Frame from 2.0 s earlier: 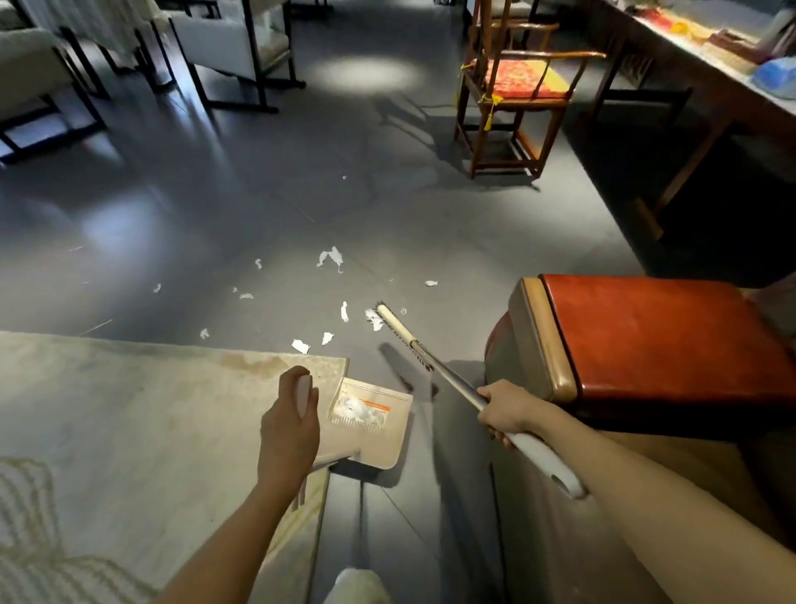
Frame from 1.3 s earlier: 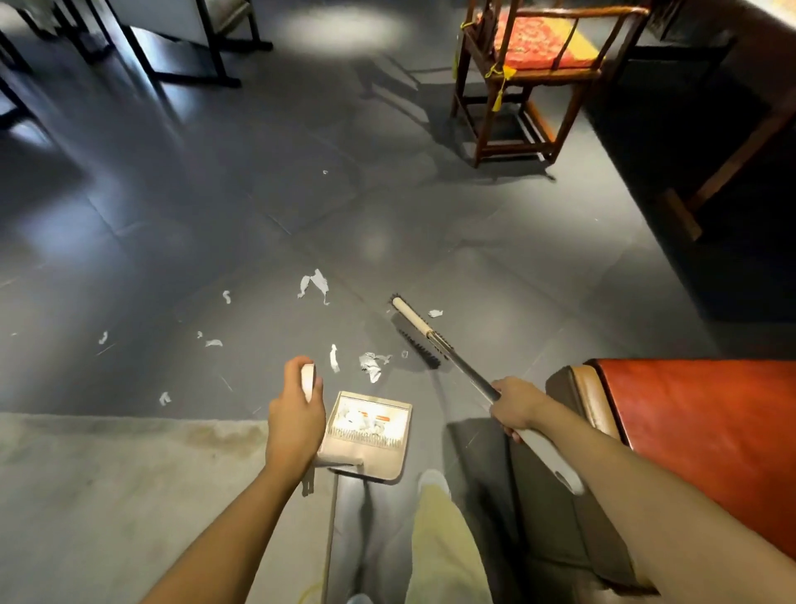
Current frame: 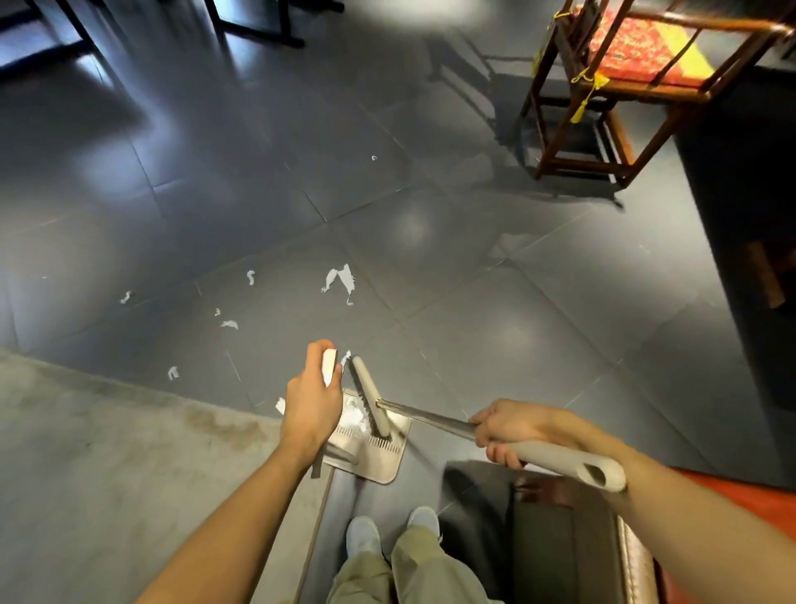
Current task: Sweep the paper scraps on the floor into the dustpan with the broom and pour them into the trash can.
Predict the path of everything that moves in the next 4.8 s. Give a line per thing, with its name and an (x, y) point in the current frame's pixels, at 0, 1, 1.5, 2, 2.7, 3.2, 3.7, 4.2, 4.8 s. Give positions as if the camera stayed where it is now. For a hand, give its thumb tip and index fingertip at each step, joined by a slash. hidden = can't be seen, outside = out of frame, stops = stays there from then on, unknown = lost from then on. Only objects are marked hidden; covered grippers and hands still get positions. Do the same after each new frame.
broom with metal shaft and white grip: (429, 418) (413, 195) (359, 195) (364, 107) (393, 45) (338, 77) (324, 103) (314, 172) (271, 139)
beige long-handled dustpan: (368, 445) (368, 235) (334, 191) (327, 111) (353, 35) (326, 37) (349, 91) (374, 144) (319, 138)
large torn white paper scrap: (341, 279) (341, 279) (341, 279) (312, 99) (343, 25) (314, 29) (331, 88) (356, 146) (300, 140)
left hand: (335, 362)/(336, 353) (318, 214)/(318, 208) (287, 181)/(287, 170) (294, 102)/(287, 94) (315, 28)/(308, 30) (313, 53)/(310, 44) (352, 112)/(345, 99) (395, 175)/(386, 166) (335, 179)/(328, 157)
right hand: (483, 446)/(468, 438) (453, 205)/(437, 210) (387, 198)/(382, 209) (396, 101)/(387, 115) (411, 51)/(410, 56) (365, 74)/(363, 85) (351, 93)/(349, 103) (337, 155)/(338, 164) (292, 122)/(292, 126)

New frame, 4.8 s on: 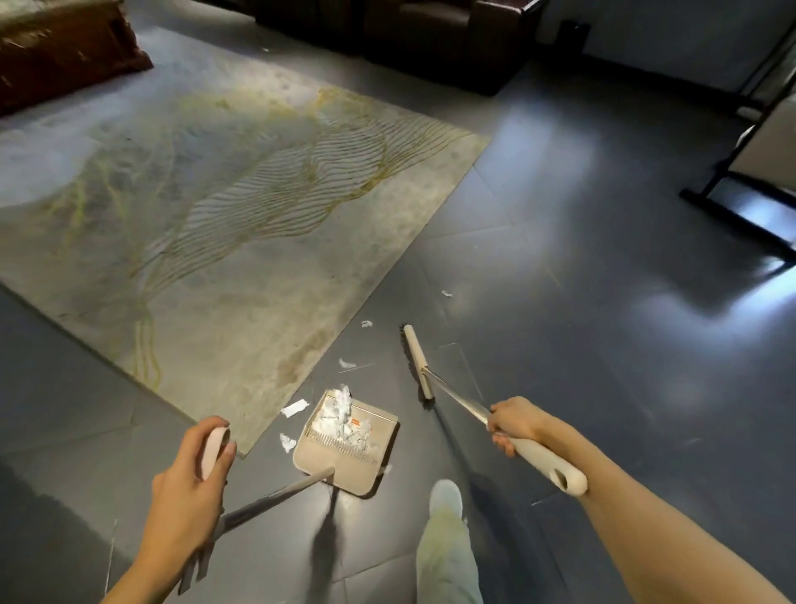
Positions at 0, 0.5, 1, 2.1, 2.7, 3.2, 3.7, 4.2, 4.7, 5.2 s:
broom with metal shaft and white grip: (456, 396) (478, 261) (453, 284) (627, 254) (528, 180) (499, 199) (461, 276) (436, 353) (369, 347) (440, 395)
beige long-handled dustpan: (346, 443) (407, 263) (398, 253) (521, 200) (474, 148) (463, 169) (475, 281) (467, 458) (452, 465) (455, 487)
large torn white paper scrap: (336, 411) (369, 312) (355, 306) (456, 250) (417, 220) (384, 239) (372, 371) (360, 510) (374, 514) (375, 519)
rectangular white paper scrap: (295, 407) (295, 407) (295, 407) (295, 407) (295, 407) (295, 407) (295, 407) (295, 407) (342, 375) hidden
left hand: (234, 446)/(237, 434) (337, 273)/(340, 256) (337, 260)/(337, 248) (465, 181)/(463, 172) (432, 149)/(435, 138) (431, 175)/(427, 168) (461, 327)/(453, 324) (456, 540)/(441, 539) (438, 550)/(417, 548) (404, 549)/(379, 550)
right hand: (495, 432)/(487, 432) (500, 284)/(496, 288) (479, 301)/(474, 307) (638, 275)/(638, 278) (535, 191)/(531, 196) (518, 213)/(517, 216) (497, 286)/(491, 289) (464, 345)/(471, 348) (410, 336)/(404, 342) (496, 377)/(462, 382)

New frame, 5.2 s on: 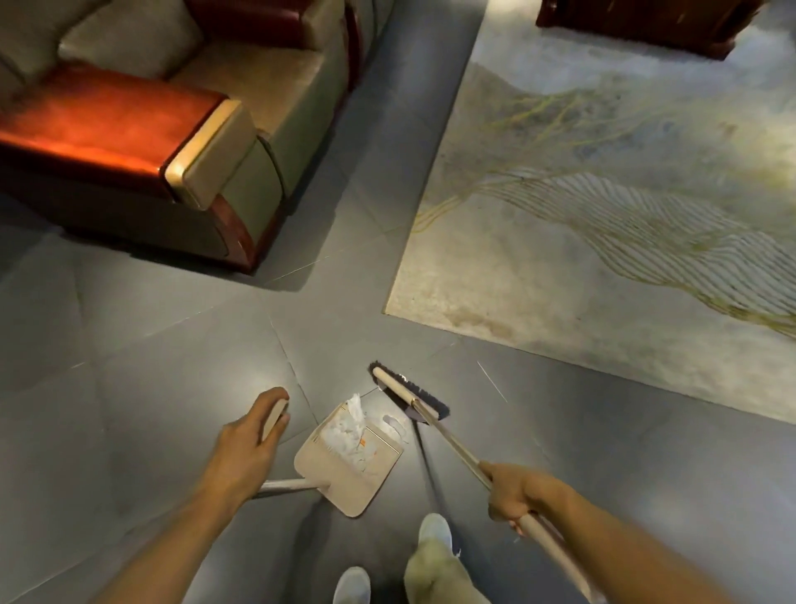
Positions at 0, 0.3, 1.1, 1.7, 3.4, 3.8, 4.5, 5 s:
broom with metal shaft and white grip: (453, 442) (433, 509) (400, 542) (472, 554) (384, 461) (715, 488) outside (513, 403)
beige long-handled dustpan: (348, 460) (327, 498) (331, 518) (381, 529) (321, 466) (602, 421) (748, 441) (386, 441)
large torn white paper scrap: (348, 427) (336, 467) (337, 493) (376, 488) (316, 432) (606, 395) (746, 418) (386, 418)
left hand: (286, 410)/(286, 391) (292, 419)/(298, 401) (311, 418)/(315, 403) (325, 432)/(327, 405) (290, 396)/(297, 385) (567, 335)/(569, 320) (657, 357)/(658, 343) (336, 386)/(342, 363)
right hand: (497, 512)/(480, 471) (495, 588)/(470, 553) outside/(412, 591) outside/(513, 592) (419, 531)/(416, 503) (780, 575)/(723, 530) outside (576, 455)/(551, 423)

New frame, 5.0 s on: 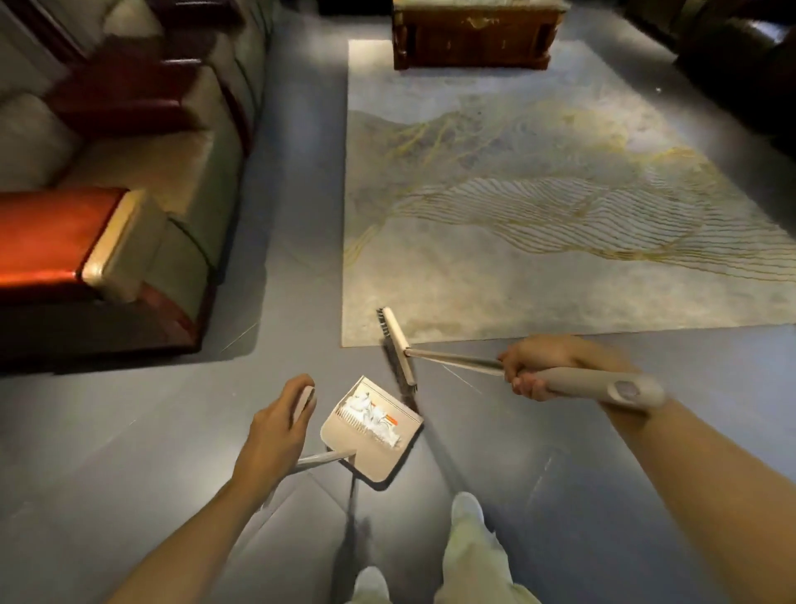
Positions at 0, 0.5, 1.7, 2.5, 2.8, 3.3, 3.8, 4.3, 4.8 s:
broom with metal shaft and white grip: (458, 361) (351, 383) (659, 352) outside outside outside outside outside outside
beige long-handled dustpan: (371, 431) (257, 433) (577, 324) outside outside outside outside outside outside
large torn white paper scrap: (364, 412) (234, 404) (635, 284) outside outside outside outside outside outside
left hand: (314, 400)/(313, 381) (205, 391)/(207, 376) (545, 257)/(549, 251) outside outside outside outside outside outside
right hand: (512, 380)/(490, 366) (379, 416)/(378, 413) (710, 405)/(680, 397) outside outside outside outside outside outside

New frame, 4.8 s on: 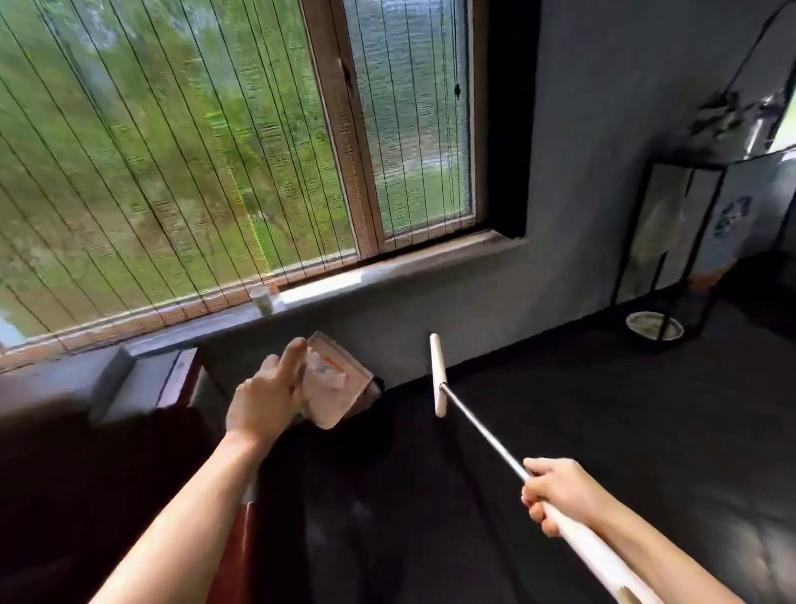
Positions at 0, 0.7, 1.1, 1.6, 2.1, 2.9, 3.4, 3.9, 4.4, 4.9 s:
broom with metal shaft and white grip: (490, 438) (482, 372) (472, 375) (458, 384) (455, 377) (472, 413) (463, 392) (461, 401) (438, 436) (413, 414)
beige long-handled dustpan: (332, 381) (351, 348) (357, 344) (342, 332) (351, 346) (356, 353) (344, 338) (358, 388) (387, 507) (370, 447)
large torn white paper scrap: (321, 367) (360, 393) (361, 395) (348, 382) (349, 395) stops
left hand: (300, 380)/(305, 345) (384, 404)/(364, 414) (381, 394)/(353, 400) (378, 407)/(346, 403) (366, 447)/(347, 420) (371, 455)/(351, 424) (348, 439)/(328, 408) (331, 365)/(305, 383) (305, 434)/(314, 479) (327, 411)/(331, 422)
right hand: (530, 510)/(516, 491) (502, 416)/(502, 401) (493, 415)/(488, 406) (483, 426)/(486, 415) (474, 423)/(471, 407) (496, 453)/(496, 445) (488, 438)/(483, 420) (493, 440)/(497, 422) (473, 462)/(467, 453) (442, 420)/(435, 429)

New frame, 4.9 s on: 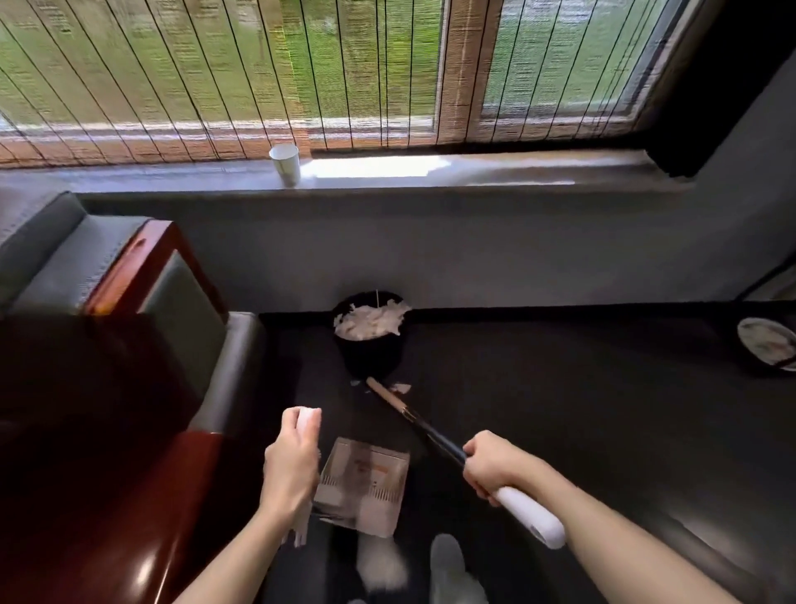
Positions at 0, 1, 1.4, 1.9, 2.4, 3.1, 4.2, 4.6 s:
broom with metal shaft and white grip: (439, 440) (434, 400) (410, 389) (392, 477) (378, 436) (346, 578) (491, 486) (543, 524)
beige long-handled dustpan: (362, 487) (371, 434) (355, 441) (343, 485) (307, 530) outside (388, 568) (349, 520)
left hand: (313, 410)/(317, 419) (305, 401)/(303, 386) (287, 417)/(278, 396) (278, 423)/(285, 461) (231, 490)/(244, 531) (217, 536)/(226, 577) (337, 424)/(312, 469) (331, 421)/(316, 441)
right hand: (481, 474)/(465, 474) (480, 427)/(456, 414) (447, 413)/(434, 414) (446, 508)/(430, 505) (417, 466)/(407, 467) outside (573, 598)/(534, 503) outside/(588, 566)

